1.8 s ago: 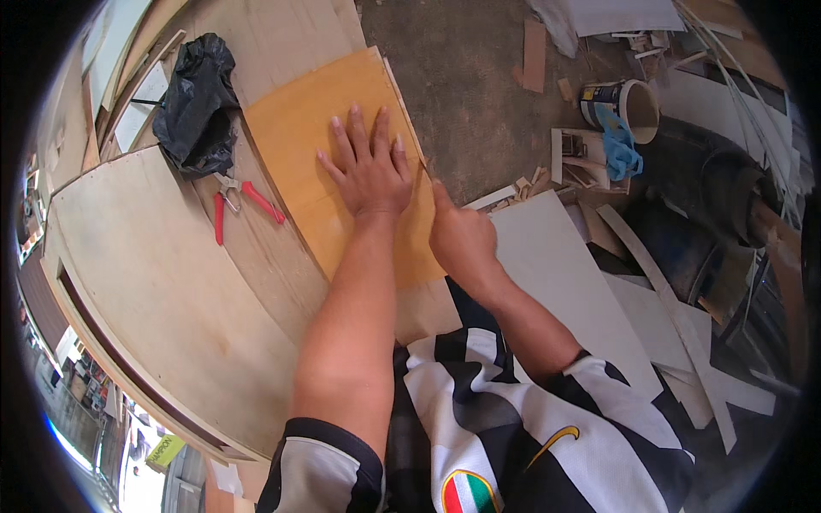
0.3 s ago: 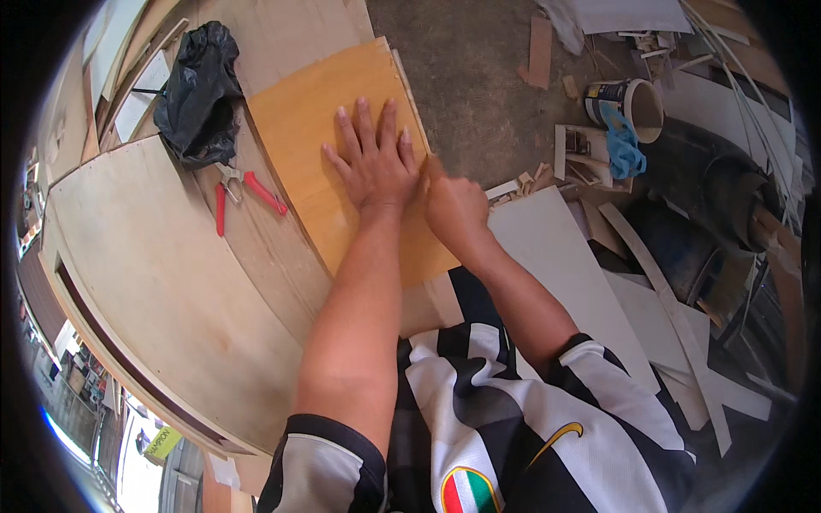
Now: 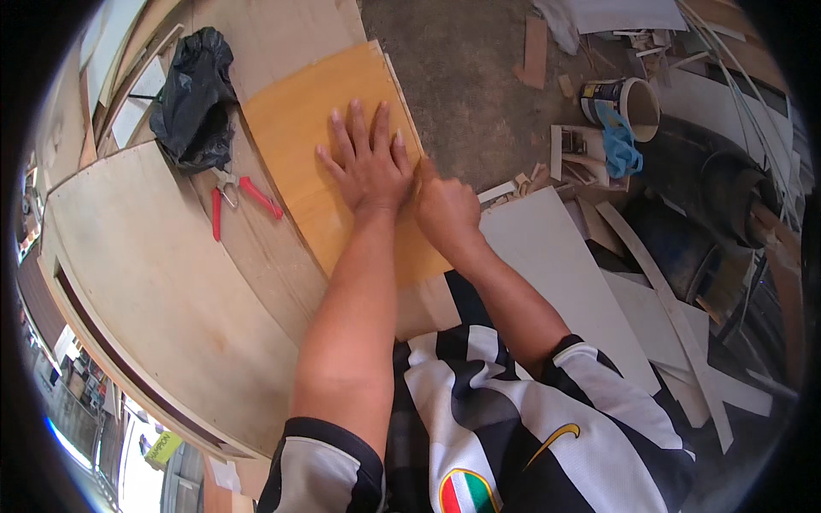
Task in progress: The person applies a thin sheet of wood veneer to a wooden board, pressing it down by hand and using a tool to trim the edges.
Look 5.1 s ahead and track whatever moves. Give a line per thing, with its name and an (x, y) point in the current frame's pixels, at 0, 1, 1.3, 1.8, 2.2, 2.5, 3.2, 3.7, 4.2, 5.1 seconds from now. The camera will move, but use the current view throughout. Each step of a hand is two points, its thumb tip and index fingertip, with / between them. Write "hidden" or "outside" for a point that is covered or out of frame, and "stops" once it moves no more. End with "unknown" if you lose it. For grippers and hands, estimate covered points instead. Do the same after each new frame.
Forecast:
red hacksaw blade: (418, 150) (425, 170) (423, 167) (418, 160) (408, 134) (412, 132) (415, 152) (416, 156) (422, 165) (418, 150)
right hand: (434, 198)/(430, 167) (438, 218)/(434, 186) (434, 223)/(431, 196) (426, 193)/(427, 184) (417, 163)/(418, 159) (417, 168)/(419, 149) (427, 202)/(426, 166) (426, 199)/(423, 167) (436, 213)/(430, 177) (426, 198)/(425, 168)

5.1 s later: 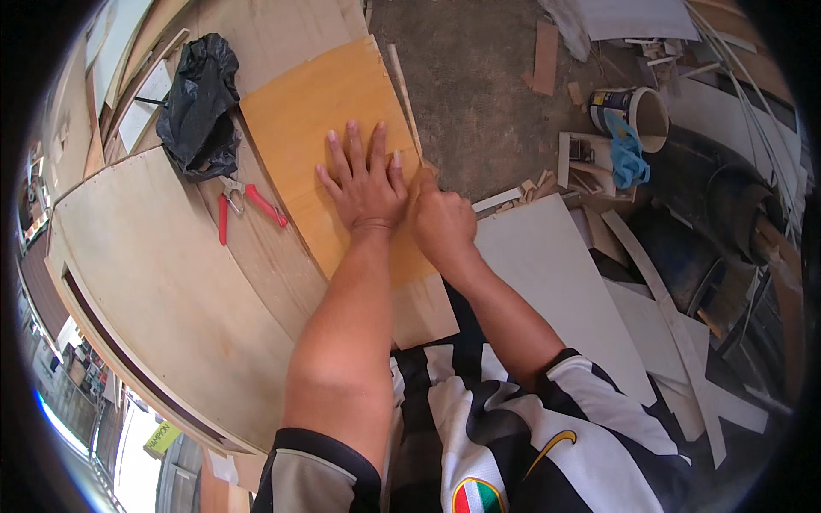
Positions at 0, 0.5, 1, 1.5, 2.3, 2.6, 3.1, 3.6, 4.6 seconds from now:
red hacksaw blade: (422, 163) (425, 168) (428, 184) (425, 175) (425, 171) (426, 173) (425, 166) (425, 163) (429, 184)

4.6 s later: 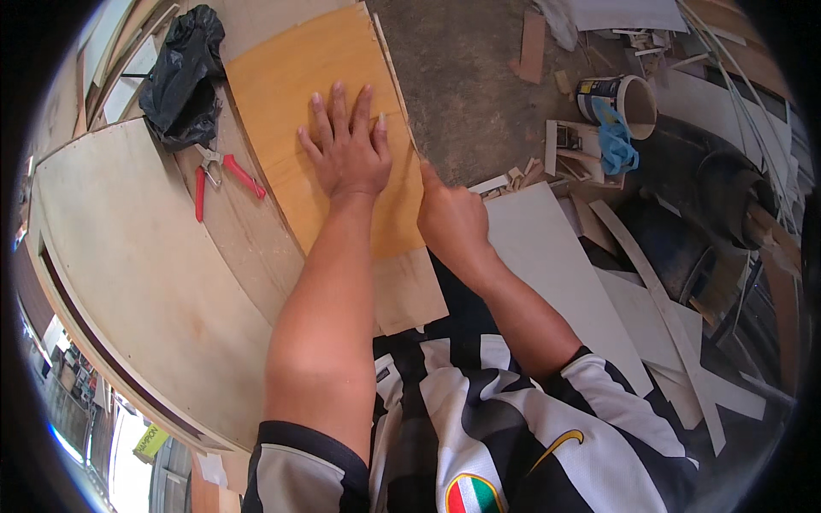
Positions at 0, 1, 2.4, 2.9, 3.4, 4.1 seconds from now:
red hacksaw blade: (417, 151) (419, 159) (413, 163) (415, 170) (415, 170) (413, 160)
right hand: (428, 192)/(426, 158) (426, 213)/(430, 176) (418, 206)/(417, 171) (420, 210)/(420, 171) (421, 214)/(419, 178) (424, 210)/(424, 172)

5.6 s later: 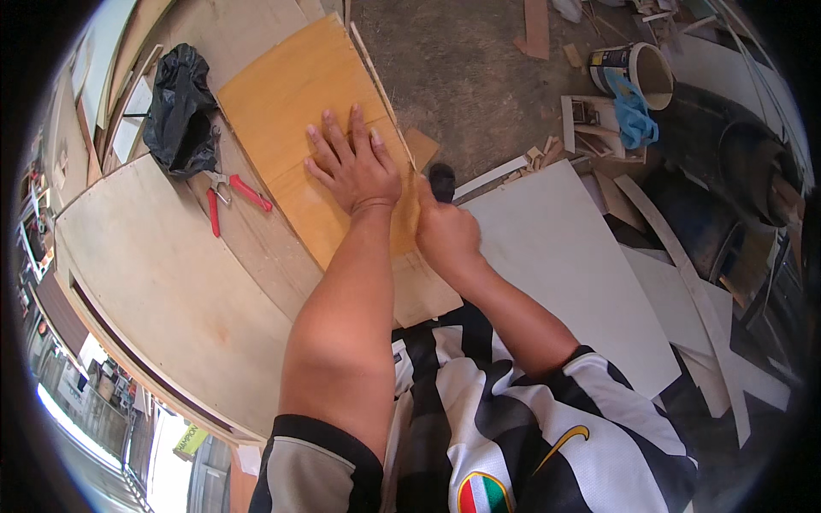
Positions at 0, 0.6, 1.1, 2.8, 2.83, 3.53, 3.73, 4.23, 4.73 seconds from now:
red hacksaw blade: (416, 171) (418, 177) (415, 166) (437, 209) (447, 214) (419, 185) stops
right hand: (427, 218)/(423, 182) (430, 216)/(425, 185) (427, 216)/(426, 178) (452, 245)/(450, 213) (459, 245)/(458, 212) (431, 227)/(429, 188) (429, 213)/(424, 186) (430, 215)/(425, 189) (428, 225)/(429, 189)

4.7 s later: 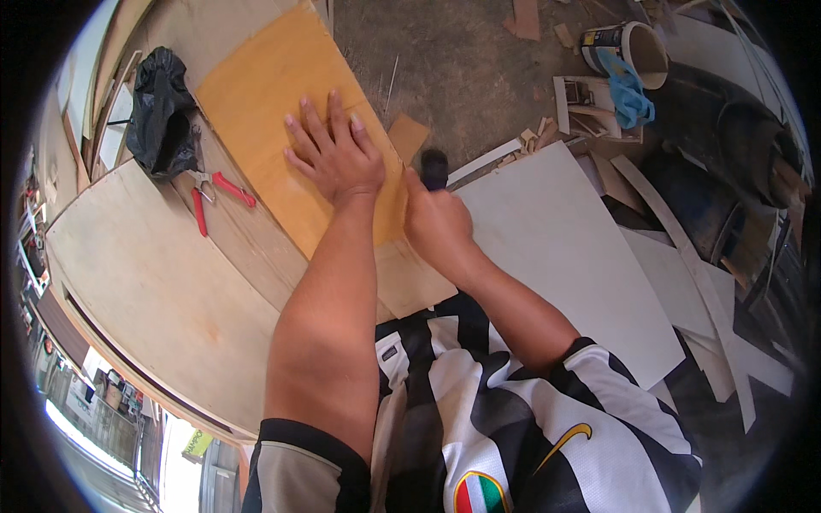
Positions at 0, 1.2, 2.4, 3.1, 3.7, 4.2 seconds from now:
orange veneered board: (300, 122) (301, 128) (292, 201) (325, 198) (361, 286) (330, 293)
red hacksaw blade: (403, 164) (393, 81) outside outside stops
long pale plywood plank: (223, 26) (223, 26) (223, 26) (250, 92) (262, 230) (185, 12)
left hand: (356, 121)/(334, 93) (346, 123)/(324, 102) (265, 262)/(291, 249) (308, 260)/(323, 240) (365, 332)/(370, 302) (343, 342)/(342, 304)
right hand: (417, 210)/(417, 173) (402, 149)/(403, 147) (295, 2)/(306, 3) (351, 69)/(370, 61) (309, 85)/(326, 69) outside

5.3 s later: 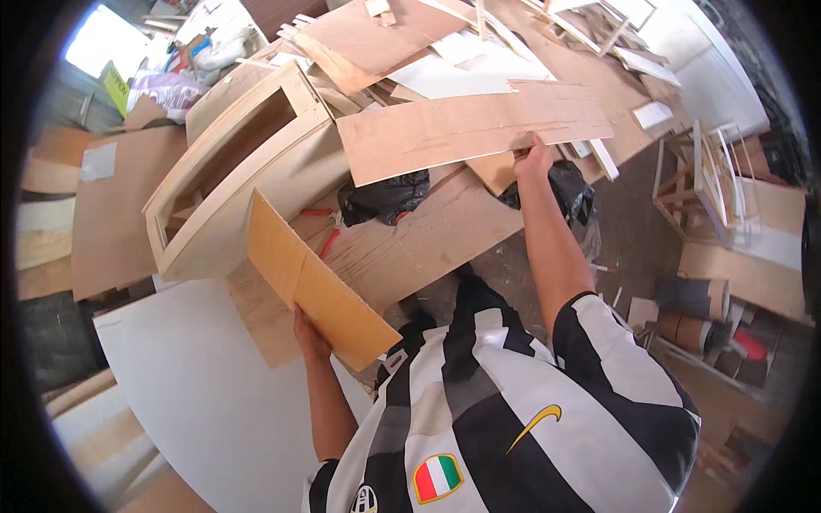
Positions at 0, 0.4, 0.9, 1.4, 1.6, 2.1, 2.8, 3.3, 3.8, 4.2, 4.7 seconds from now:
orange veneered board: (312, 285) (327, 293) (339, 299) (338, 296) (330, 298) (300, 323) (294, 262) (331, 261) (357, 271) (349, 283) (274, 322)
long pale plywood plank: (481, 126) (469, 93) (465, 79) stops
black plastic bag: (384, 196) (384, 196) (386, 190) (426, 142) (418, 138) (413, 160) stops
small utility knife: hidden hidden hidden (359, 202) (359, 202) (371, 212) (316, 181) (381, 190) (399, 216) (438, 183) (362, 270)
left hand: (295, 306)/(309, 293) (318, 317)/(327, 304) (335, 328)/(340, 313) (335, 325)/(338, 311) (329, 330)/(331, 317) (306, 365)/(305, 358) (300, 317)/(296, 316) (319, 299)/(316, 294) (331, 284)/(331, 275) (321, 313)/(321, 307) (213, 394)/(214, 356)
right hand: (532, 136)/(533, 133) (505, 107)/(499, 106) (402, 216)/(391, 209) (448, 148)/(443, 135) (407, 165)/(399, 142) (380, 216)/(369, 212) (309, 192)/(311, 183) (369, 194)/(370, 200) (380, 213)/(376, 196) (407, 185)/(408, 194) (361, 275)/(352, 257)

